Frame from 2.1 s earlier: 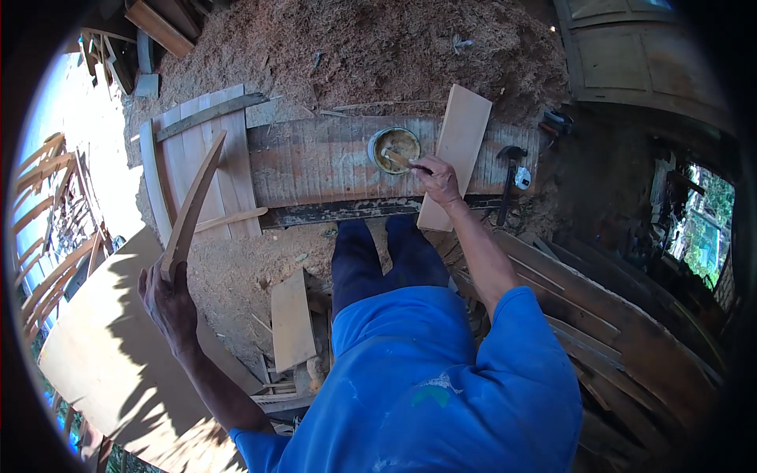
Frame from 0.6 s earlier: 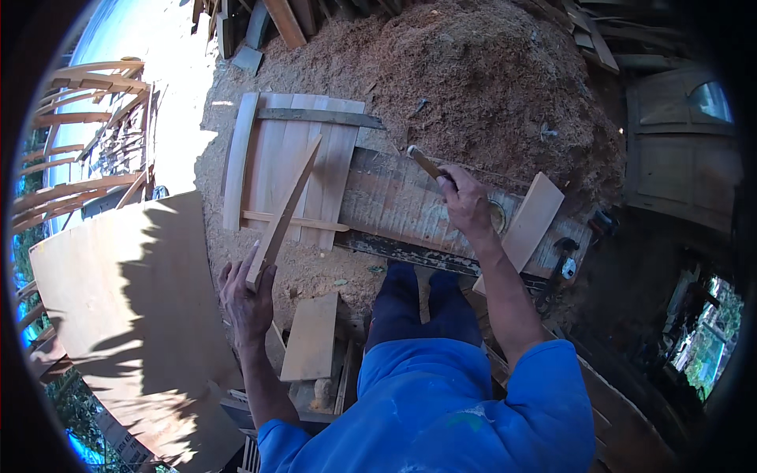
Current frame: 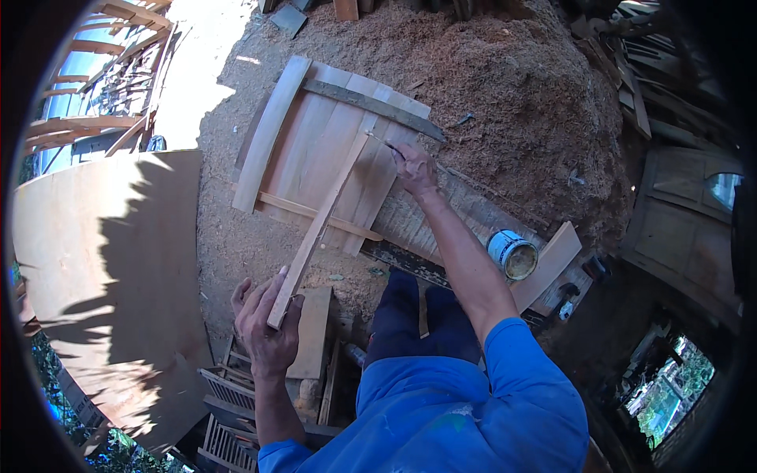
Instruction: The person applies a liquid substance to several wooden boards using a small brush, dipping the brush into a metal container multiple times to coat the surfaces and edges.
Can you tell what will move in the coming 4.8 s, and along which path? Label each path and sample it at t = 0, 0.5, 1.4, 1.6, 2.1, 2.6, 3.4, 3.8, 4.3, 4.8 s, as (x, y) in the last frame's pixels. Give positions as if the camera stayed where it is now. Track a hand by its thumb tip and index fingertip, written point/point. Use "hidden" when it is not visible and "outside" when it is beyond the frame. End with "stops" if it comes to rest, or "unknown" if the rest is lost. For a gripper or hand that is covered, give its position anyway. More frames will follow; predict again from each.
small flat wooden glue brush: (382, 142) (381, 136) (387, 130) (385, 126) (377, 140) (364, 163) (345, 204) (359, 233) (373, 155) (369, 178)
long pale wooden board: (318, 225) (317, 218) (319, 214) (318, 215) (318, 219) (324, 225) (336, 230) stops
left hand: (298, 299)/(283, 271) (293, 298)/(279, 271) (289, 302)/(276, 278) (287, 303)/(276, 280) (286, 305)/(276, 285) (302, 302)/(290, 282) (320, 305)/(306, 286) (321, 306)/(308, 287) (323, 307)/(307, 282) (329, 305)/(314, 283)
right hand: (397, 152)/(391, 143) (398, 149)/(389, 135) (401, 142)/(387, 134) (396, 135)/(389, 125) (390, 145)/(385, 137) (385, 174)/(377, 162) (372, 221)/(362, 205) (397, 250)/(376, 234) (391, 161)/(386, 151) (392, 186)/(382, 176)

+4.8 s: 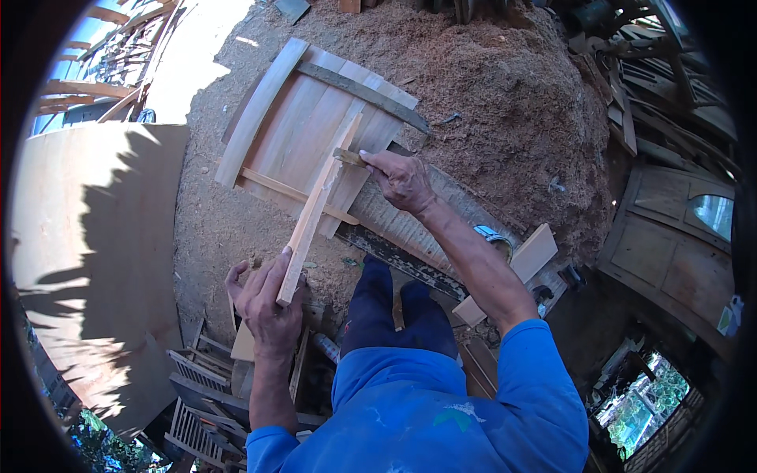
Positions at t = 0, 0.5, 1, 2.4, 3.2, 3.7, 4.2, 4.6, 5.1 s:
small flat wooden glue brush: (350, 157) (354, 181) (361, 215) (355, 259) (356, 239) (366, 268) (359, 265) (384, 286) (386, 286)
long pale wooden board: (317, 203) (330, 205) (341, 210) (335, 210) (340, 207) (347, 210) (347, 206) (350, 207) (352, 214)
left hand: (299, 275)/(286, 250) (317, 273)/(304, 249) (329, 276)/(321, 252) (329, 275)/(315, 256) (338, 268)/(324, 249) (342, 274)/(332, 250) (349, 268)/(335, 245) (343, 268)/(332, 245) (356, 270)/(339, 249)
right hand: (371, 167)/(363, 156) (380, 196)/(369, 179) (386, 232)/(377, 211) (392, 271)/(375, 256) (389, 253)/(375, 233) (411, 285)/(388, 266) (392, 298)/(375, 277) (422, 304)/(404, 287) (423, 292)/(401, 279)

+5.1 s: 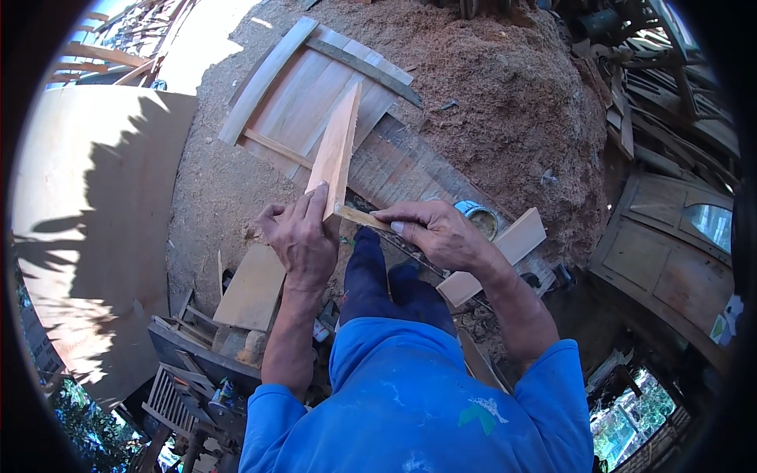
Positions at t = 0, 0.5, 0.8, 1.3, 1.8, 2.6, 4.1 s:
small flat wooden glue brush: (361, 218) (352, 177) (346, 196) (341, 196) (424, 154) (339, 89) (531, 258)
long pale wooden board: (336, 151) (331, 150) (331, 150) (329, 148) (313, 147) (301, 94) (283, 88)
left hand: (335, 204)/(321, 183) (322, 208)/(312, 184) (328, 206)/(316, 183) (321, 201)/(310, 178) (297, 224)/(291, 198) (263, 164)/(273, 140) (390, 261)/(390, 252)
right hand: (396, 226)/(376, 213) (381, 190)/(369, 167) (384, 214)/(367, 189) (380, 219)/(362, 190) (408, 181)/(412, 158) (314, 100)/(323, 95) (522, 266)/(527, 261)

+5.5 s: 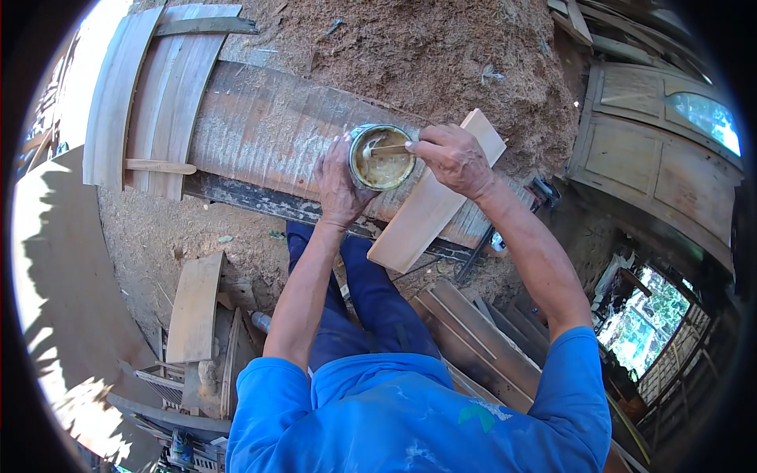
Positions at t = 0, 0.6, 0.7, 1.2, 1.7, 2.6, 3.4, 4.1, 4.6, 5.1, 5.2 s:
small flat wooden glue brush: (390, 148) (403, 168) (411, 164) (417, 150) (419, 131) (429, 174) (196, 60) (196, 64) (199, 53) stops
shorter pale wooden board: (434, 195) (433, 193) (434, 190) (434, 192) (454, 223) (138, 472) (47, 169) (70, 176) (74, 173) (77, 178) (77, 178)
left hand: (384, 186)/(349, 142) (394, 253)/(372, 255) (396, 251)/(361, 250) (406, 259)/(375, 235) (421, 269)/(411, 255) (114, 432)/(111, 405) (62, 249)/(47, 227) (70, 267)/(55, 251) (70, 269)/(58, 254) stops
right hand: (424, 156)/(416, 151) (438, 176)/(429, 169) (437, 177)/(431, 170) (429, 167)/(425, 158) (438, 145)/(432, 137) (431, 192)/(432, 179) (205, 69)/(210, 65) (207, 71)/(201, 59) (216, 60)/(205, 50) (213, 52)/(209, 45) (212, 54)/(208, 47)

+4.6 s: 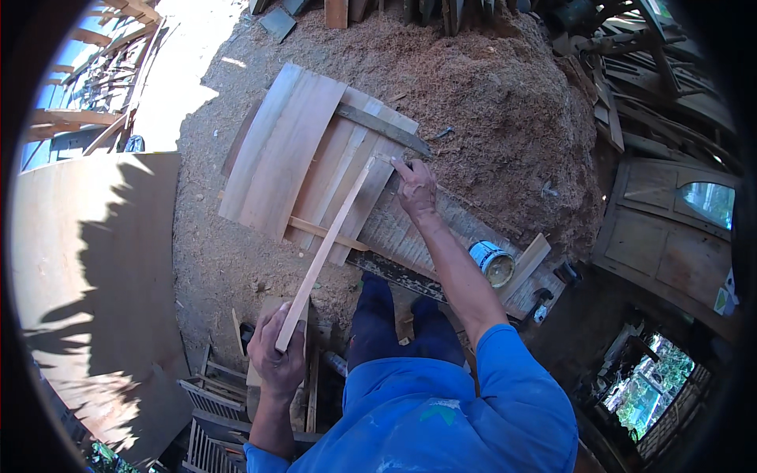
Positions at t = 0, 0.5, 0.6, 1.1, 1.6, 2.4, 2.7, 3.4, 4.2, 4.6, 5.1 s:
small flat wooden glue brush: (387, 160) (379, 156) (380, 155) (378, 176) (362, 206) (362, 204) (355, 228) (348, 266) (360, 288) (391, 344) (516, 277)
shorter pale wooden board: (322, 248) (316, 250) (317, 251) (323, 252) (331, 253) (328, 262) (333, 260) (341, 256) (346, 256) (351, 270) (363, 279)
left hand: (296, 323)/(287, 310) (292, 327)/(279, 312) (293, 327)/(279, 312) (300, 325)/(288, 309) (310, 326)/(299, 311) (315, 326)/(301, 314) (320, 325)/(306, 313) (332, 321)/(317, 311) (340, 321)/(328, 308) (364, 324)/(351, 309) (400, 330)/(390, 311)
right hand: (403, 174)/(393, 160) (396, 163)/(391, 153) (395, 164)/(390, 154) (392, 183)/(384, 174) (384, 215)/(373, 201) (385, 212)/(376, 198) (379, 239)/(369, 222) (377, 283)/(367, 266) (392, 304)/(376, 281) (418, 351)/(402, 330) (519, 284)/(508, 258)

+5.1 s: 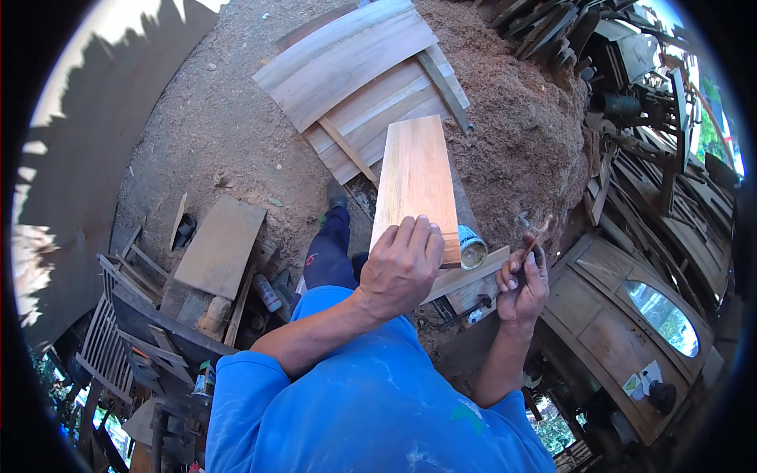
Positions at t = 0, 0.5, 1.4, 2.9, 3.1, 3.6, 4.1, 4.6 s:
small flat wooden glue brush: (529, 250) (418, 166) (416, 139) (430, 96) (422, 99) (416, 110) (399, 125) (399, 120)
shorter pale wooden board: (416, 189) (349, 167) (374, 167) (353, 138) (352, 138) (366, 141) stops
left hand: (427, 251)/(429, 229) (294, 206)/(290, 191) (345, 248)/(357, 210) (290, 200)/(291, 175) (292, 202)/(294, 176) (307, 208)/(310, 178) (313, 210)/(315, 185) (313, 210)/(312, 182)
right hand: (530, 255)/(528, 232) (404, 175)/(412, 166) (402, 154)/(413, 148) (439, 109)/(435, 105) (434, 108)/(431, 103) (428, 123)/(425, 115) (417, 143)/(415, 126) (406, 148)/(405, 128)

